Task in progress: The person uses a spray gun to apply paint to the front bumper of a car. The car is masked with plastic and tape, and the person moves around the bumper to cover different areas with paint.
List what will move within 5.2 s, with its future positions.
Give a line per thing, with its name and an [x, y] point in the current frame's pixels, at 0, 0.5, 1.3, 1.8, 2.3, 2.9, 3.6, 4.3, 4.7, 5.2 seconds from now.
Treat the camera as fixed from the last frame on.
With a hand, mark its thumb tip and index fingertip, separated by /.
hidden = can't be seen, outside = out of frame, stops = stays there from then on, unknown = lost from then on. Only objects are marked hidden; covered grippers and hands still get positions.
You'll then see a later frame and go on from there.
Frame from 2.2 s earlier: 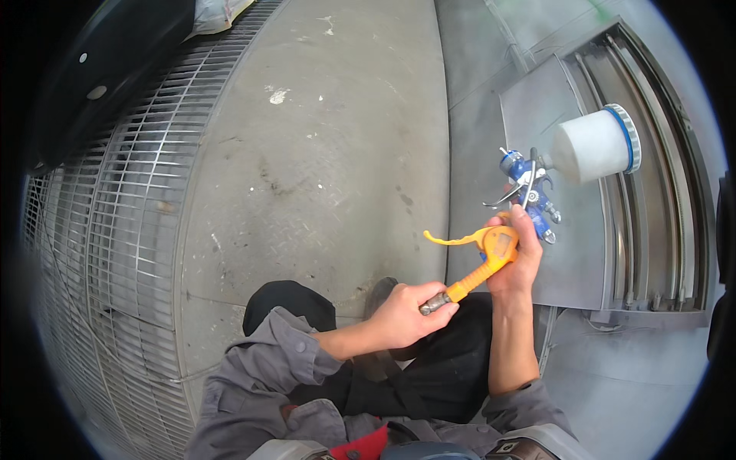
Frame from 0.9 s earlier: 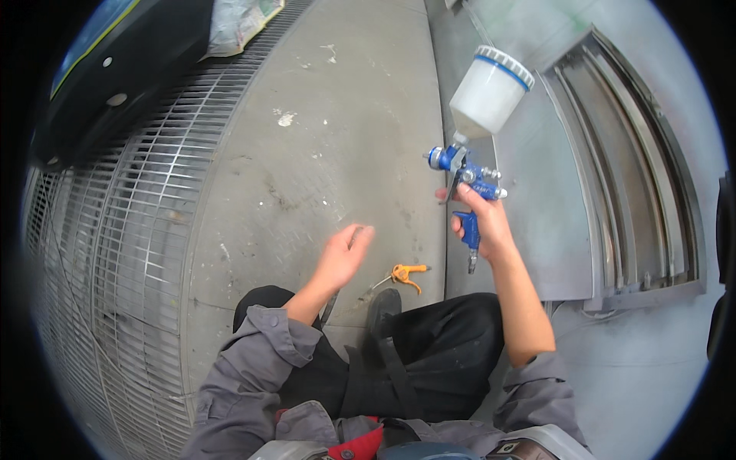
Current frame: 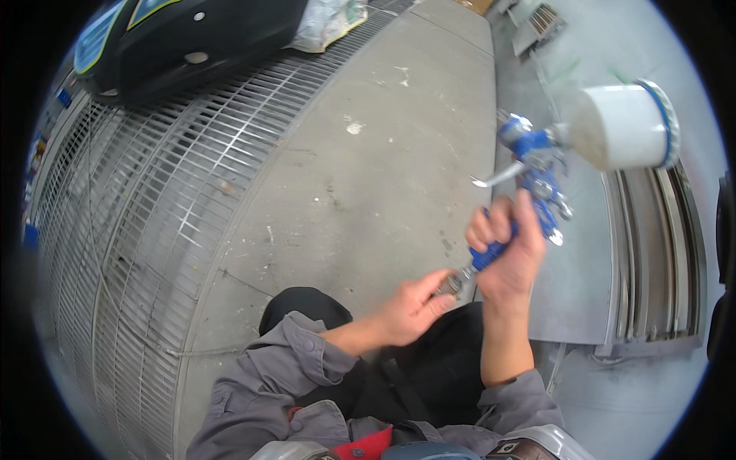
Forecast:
blue spray gun with white cup: [538, 147] [497, 157] [382, 62] [147, 246] [164, 231] [188, 177] [169, 199] [177, 195] [175, 202] [183, 191]
long gray air hose: [444, 290] [440, 280] [302, 278] [303, 321] [275, 316] [271, 265] [270, 312] [271, 282] [273, 265] [278, 265]
left hand: [451, 300]/[455, 276] [454, 288]/[450, 266] [266, 361]/[262, 357] [253, 385]/[251, 388] [163, 318]/[157, 311] [244, 233]/[233, 216] [233, 240]/[225, 232] [191, 220]/[185, 220] [207, 209]/[198, 208] [211, 203]/[207, 198]
right hand: [526, 191]/[501, 179] [476, 187]/[467, 174] [352, 102]/[350, 95] [167, 270]/[180, 274] [179, 246]/[184, 244] [196, 196]/[201, 202] [182, 216]/[191, 219] [188, 217]/[192, 218] [198, 226]/[197, 215] [200, 218]/[201, 205]

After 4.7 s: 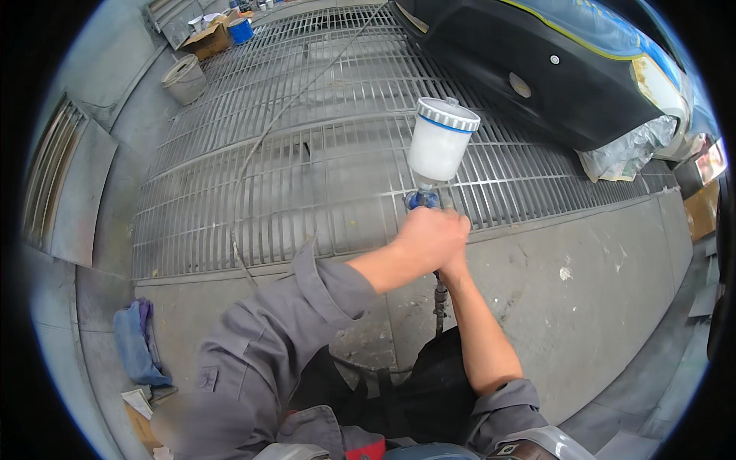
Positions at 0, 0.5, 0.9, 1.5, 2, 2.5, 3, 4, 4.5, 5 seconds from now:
blue spray gun with white cup: [427, 194] [442, 194] [442, 193] [440, 194] [442, 192] [447, 188] [431, 199] [435, 173] [457, 137] [718, 215]
long gray air hose: [438, 329] [439, 330] [444, 331] [447, 330] [440, 333] [435, 341] [438, 339] [430, 325] [415, 321] [551, 276]
left hand: [452, 239]/[446, 231] [458, 238]/[460, 231] [465, 238]/[467, 235] [461, 238]/[462, 237] [455, 297]/[455, 290] [457, 316]/[456, 305] [432, 225]/[419, 224] [424, 347]/[405, 339] [380, 365]/[381, 361] [376, 229]/[368, 217]
right hand: [420, 230]/[427, 221] [427, 226]/[436, 216] [430, 226]/[439, 217] [432, 226]/[440, 220] [435, 219]/[437, 223] [437, 211]/[438, 216] [424, 230]/[425, 237] [427, 196]/[431, 204] [448, 166]/[442, 173] [705, 223]/[701, 224]

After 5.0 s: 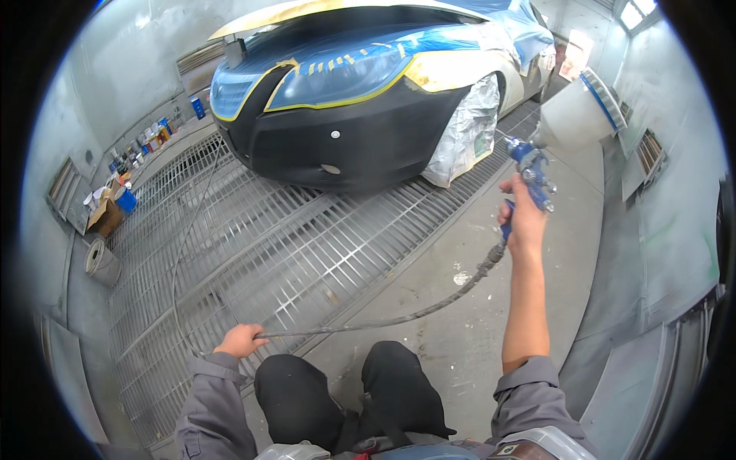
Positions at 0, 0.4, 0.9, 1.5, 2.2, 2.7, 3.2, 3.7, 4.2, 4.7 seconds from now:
blue spray gun with white cup: [530, 153] [492, 170] [449, 131] [430, 91] [415, 178] [456, 211] [426, 222] [411, 232] [441, 211] [369, 234]
long gray air hose: [374, 325] [395, 322] [407, 266] [407, 250] [389, 308] [403, 288] [378, 276] [384, 286] [381, 271] [365, 294]
left hand: [270, 344]/[262, 338] [302, 326]/[299, 323] [336, 277]/[341, 271] [345, 273]/[350, 269] [330, 325]/[330, 323] [347, 291]/[344, 287] [333, 276]/[327, 275] [351, 275]/[341, 275] [347, 279]/[339, 279] [342, 292]/[336, 287]
right hand: [514, 176]/[512, 180] [488, 192]/[485, 199] [448, 155]/[449, 157] [427, 112]/[429, 116] [412, 192]/[412, 194] [449, 221]/[446, 226] [418, 231]/[414, 236] [407, 240]/[403, 245] [432, 217]/[428, 221] [368, 241]/[368, 235]

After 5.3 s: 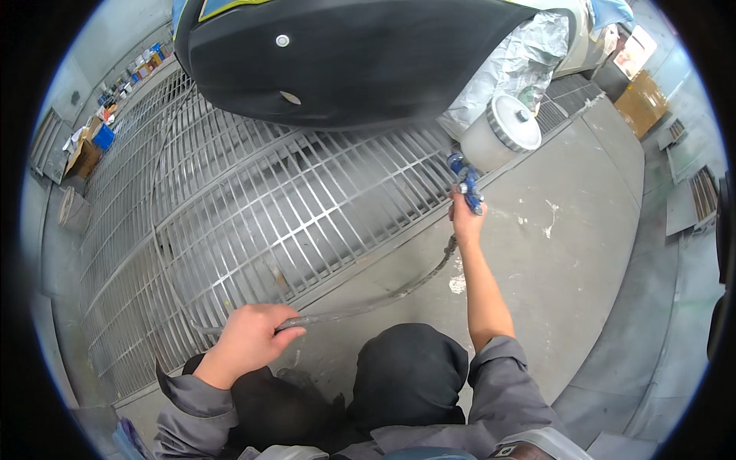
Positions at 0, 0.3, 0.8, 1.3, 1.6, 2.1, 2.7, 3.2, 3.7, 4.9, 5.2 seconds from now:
blue spray gun with white cup: [465, 168] [499, 156] [301, 147] [490, 107] [555, 96] [261, 63] [570, 42] [597, 36] outside [297, 175] [304, 190]
long gray air hose: [374, 304] [419, 285] [348, 332] [437, 300] [435, 287] [374, 300] [481, 254] [501, 234] [332, 317] [162, 251] [169, 238]
left hand: [299, 333]/[292, 318] [306, 332]/[304, 318] [286, 340]/[291, 328] [322, 310]/[325, 299] [326, 300]/[330, 288] [309, 309]/[315, 296] [327, 272]/[328, 260] [325, 259]/[324, 256] [253, 300]/[249, 294] [151, 242]/[154, 238] [112, 213]/[108, 214]
right hand: [453, 187]/[451, 196] [483, 178]/[483, 184] [316, 171]/[321, 151] [487, 133]/[487, 144] [540, 114]/[537, 127] [272, 95]/[284, 88] [566, 58]/[564, 65] [590, 48]/[587, 64] outside [279, 190]/[278, 195] [283, 198]/[278, 202]

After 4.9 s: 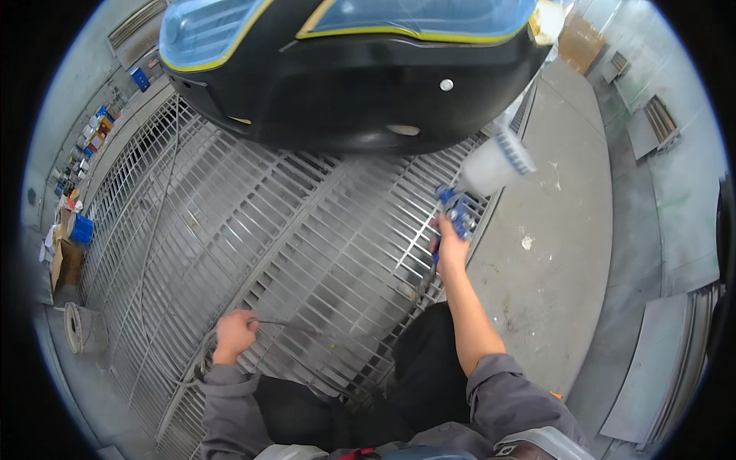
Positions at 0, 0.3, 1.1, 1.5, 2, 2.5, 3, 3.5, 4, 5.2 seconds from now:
blue spray gun with white cup: [454, 200] [439, 210] [419, 222] [277, 218] [368, 201] [467, 190] [394, 185] [307, 219] [397, 174] [475, 66]
long gray air hose: [305, 329] [344, 308] [270, 298] [217, 335] [272, 309] [314, 307] [315, 314] [260, 317] [303, 314] [296, 353]
left hand: [255, 328]/[254, 321] [241, 322]/[231, 327] [173, 320]/[177, 329] [167, 351]/[162, 355] [212, 338]/[194, 340] [231, 299]/[220, 302] [234, 316]/[223, 323] [229, 329]/[216, 339] [241, 321]/[226, 321] [244, 357]/[234, 355]
right hand: [439, 216]/[436, 221] [422, 222]/[414, 228] [403, 225]/[396, 228] [266, 234]/[268, 239] [351, 216]/[352, 221] [442, 202]/[444, 208] [375, 207]/[382, 205] [293, 226]/[303, 214] [381, 200]/[391, 192] [437, 94]/[441, 110]

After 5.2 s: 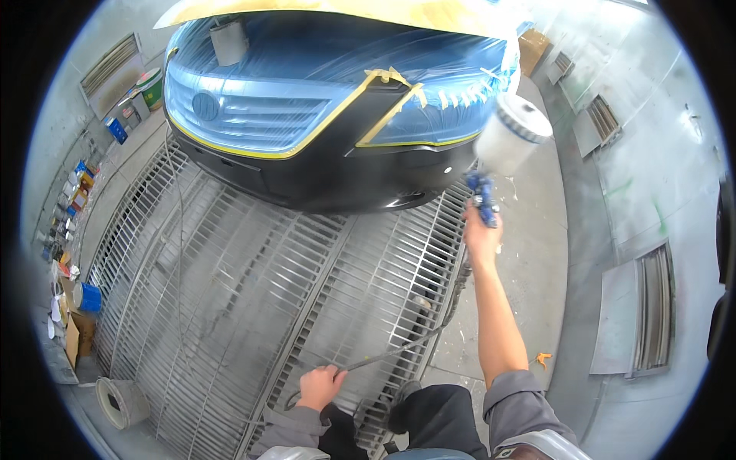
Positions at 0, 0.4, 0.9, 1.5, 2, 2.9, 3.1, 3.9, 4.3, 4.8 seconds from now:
blue spray gun with white cup: [482, 184] [370, 164] [414, 77] [360, 121] [204, 217] [249, 252] [279, 263] [192, 214] [187, 202] [246, 231]
long gray air hose: [408, 345] [401, 398] [342, 372] [199, 361] [114, 339] [176, 296] [176, 289] [137, 258] [145, 255] [158, 281]
left hand: [347, 371]/[335, 373] [333, 435]/[323, 431] [262, 432]/[255, 433] [157, 382]/[157, 388] [83, 327]/[79, 323] [143, 277]/[135, 281] [142, 281]/[135, 285] [119, 257]/[113, 257] [128, 252]/[121, 254] [134, 261]/[127, 262]
right hand: [464, 201]/[465, 208] [387, 193]/[389, 171] [405, 98]/[406, 109] [352, 154]/[366, 129] [190, 230]/[210, 219] [240, 256]/[238, 257] [268, 262]/[262, 263] [184, 220]/[186, 223] [181, 213]/[186, 212] [239, 236]/[248, 242]

